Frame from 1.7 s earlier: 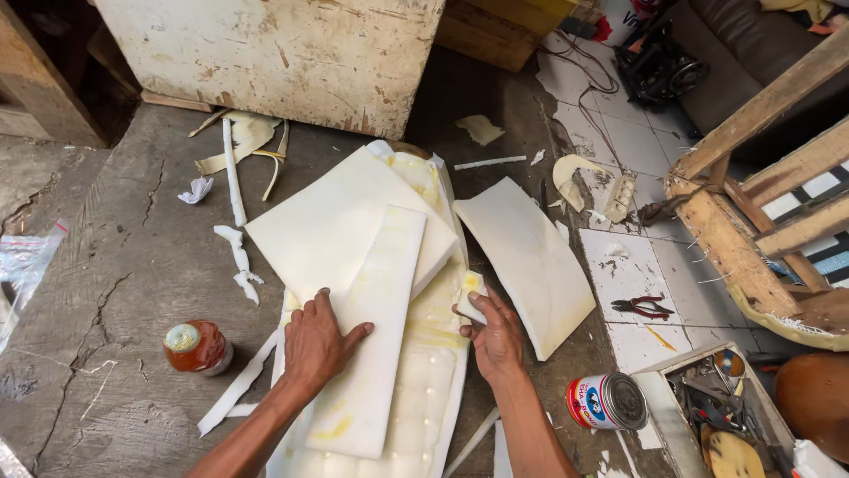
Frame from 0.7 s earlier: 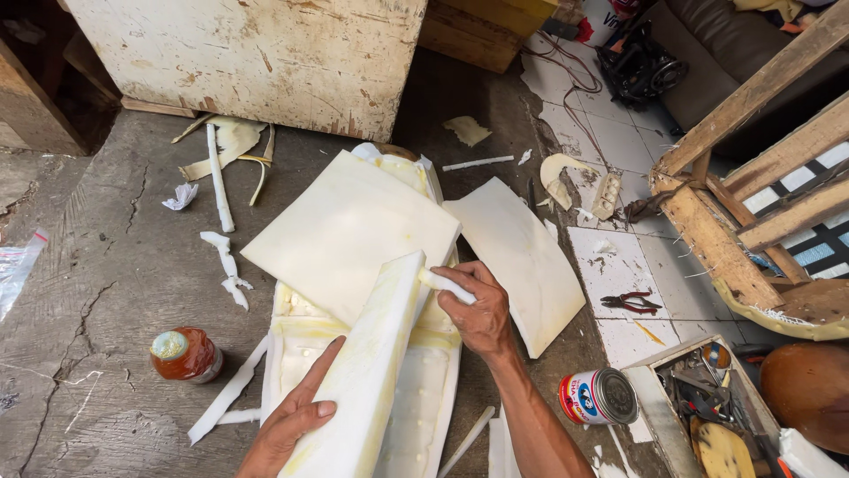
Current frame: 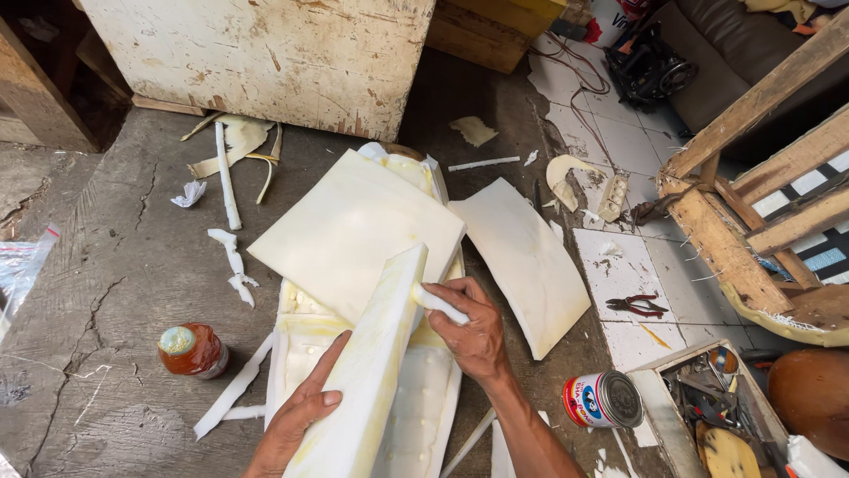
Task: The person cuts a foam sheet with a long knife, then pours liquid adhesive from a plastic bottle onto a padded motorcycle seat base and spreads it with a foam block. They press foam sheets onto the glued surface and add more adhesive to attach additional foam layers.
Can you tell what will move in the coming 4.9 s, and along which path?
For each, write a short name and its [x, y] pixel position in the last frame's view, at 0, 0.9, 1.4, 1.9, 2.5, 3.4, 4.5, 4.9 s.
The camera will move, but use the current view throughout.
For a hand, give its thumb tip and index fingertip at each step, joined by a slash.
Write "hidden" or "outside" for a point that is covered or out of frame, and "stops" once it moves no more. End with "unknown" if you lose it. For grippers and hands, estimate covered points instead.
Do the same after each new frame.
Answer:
long tapered white foam strip: [365, 372] [378, 327] [364, 325] [364, 325] [364, 325] [364, 325] [364, 325] [356, 319]
small foam applicator block: [439, 304] [493, 344] [478, 334] [396, 345] [384, 352] [438, 225] [461, 276] [478, 330]
plastic bottle of amber adhesive: [194, 351] [194, 351] [187, 347] [294, 367] [296, 368] [213, 343] [207, 339] [207, 339]
left hand: [336, 391]/[350, 341] [367, 293]/[344, 252] [242, 334]/[149, 302] [326, 372]/[305, 337] [329, 369]/[309, 343] [256, 336]/[194, 306] [261, 384]/[211, 378] [364, 408]/[332, 373]
right hand: [430, 322]/[425, 295] [483, 350]/[489, 322] [466, 342]/[468, 317] [390, 360]/[387, 324] [373, 376]/[369, 341] [439, 235]/[432, 220] [452, 284]/[450, 261] [470, 337]/[471, 312]

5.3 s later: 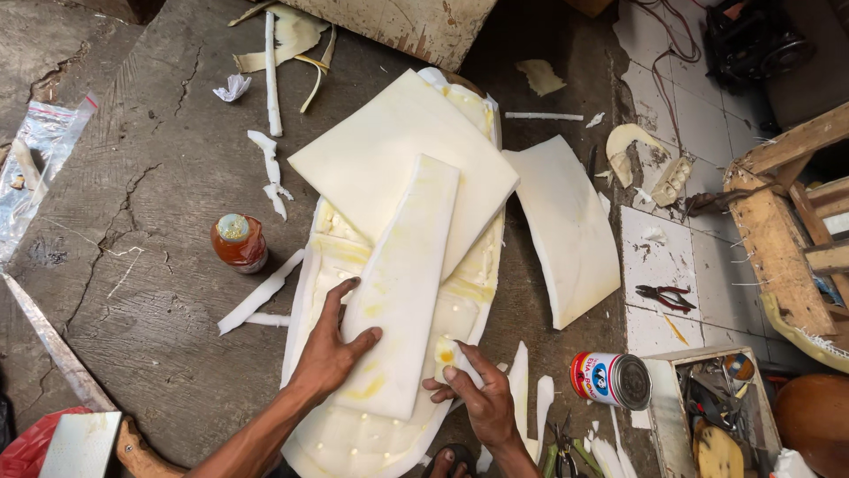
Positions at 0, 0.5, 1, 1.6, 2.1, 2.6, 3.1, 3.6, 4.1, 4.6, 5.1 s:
long tapered white foam strip: [401, 288] [381, 369] [373, 366] [374, 363] [374, 360] [379, 362] [405, 355] stops
small foam applicator block: [455, 362] [487, 277] [466, 304] [371, 422] [374, 439] [378, 449] [493, 411] [434, 341] [374, 377] [479, 338] [443, 396]
plastic bottle of amber adhesive: [239, 243] [239, 243] [239, 243] [239, 243] [239, 243] [239, 243] [239, 243] [303, 286] [306, 308] [213, 276] [217, 292]
left hand: [376, 337]/[356, 288] [324, 409]/[321, 353] [326, 405]/[322, 350] [329, 400]/[325, 344] [334, 394]/[331, 337] [345, 393]/[344, 334] [299, 285]/[182, 244] [332, 291]/[322, 259] [340, 319]/[336, 289] [249, 261]/[205, 239] [259, 317]/[169, 287]
right hand: [453, 359]/[450, 334] [483, 290]/[489, 265] [453, 325]/[457, 299] [379, 413]/[372, 391] [377, 433]/[367, 412] [384, 454]/[371, 430] [479, 416]/[489, 388] [423, 354]/[423, 315] [358, 405]/[347, 363] [474, 353]/[476, 329] [437, 404]/[438, 374]

